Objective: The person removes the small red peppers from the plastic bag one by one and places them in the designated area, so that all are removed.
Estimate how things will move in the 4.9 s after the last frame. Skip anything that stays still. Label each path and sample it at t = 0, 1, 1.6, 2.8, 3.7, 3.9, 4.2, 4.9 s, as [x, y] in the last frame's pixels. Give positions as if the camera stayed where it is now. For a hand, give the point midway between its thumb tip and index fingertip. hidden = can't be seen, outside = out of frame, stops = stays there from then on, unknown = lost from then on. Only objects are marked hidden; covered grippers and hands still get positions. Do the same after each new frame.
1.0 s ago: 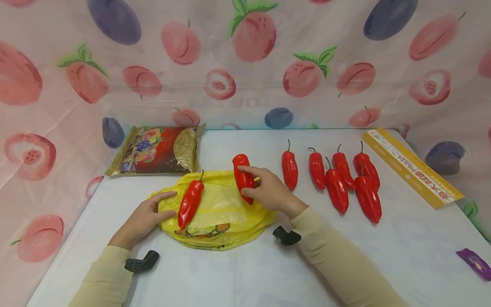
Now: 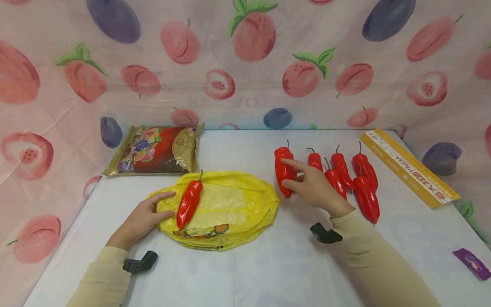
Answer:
red pepper without stem: [285, 171] [310, 183] [308, 188] [306, 190] [306, 190] [307, 186] stops
right hand: [283, 171] [306, 182] [305, 187] [305, 189] [308, 189] [309, 189] [296, 188] [211, 200]

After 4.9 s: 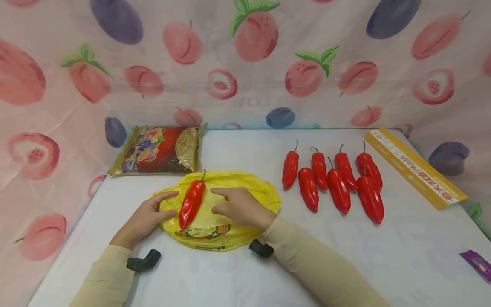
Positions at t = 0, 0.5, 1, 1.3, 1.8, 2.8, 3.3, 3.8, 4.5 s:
red pepper with stem: [192, 203] [192, 203] [193, 207] [200, 207] [211, 200] [264, 177] [279, 186] [278, 193] [281, 197]
left hand: [181, 201] [181, 201] [181, 201] [181, 201] [179, 201] [176, 197] [172, 196] stops
right hand: [214, 200] [195, 197] [193, 195] [194, 194] [205, 186] [261, 167] [276, 176] [276, 184] [278, 189]

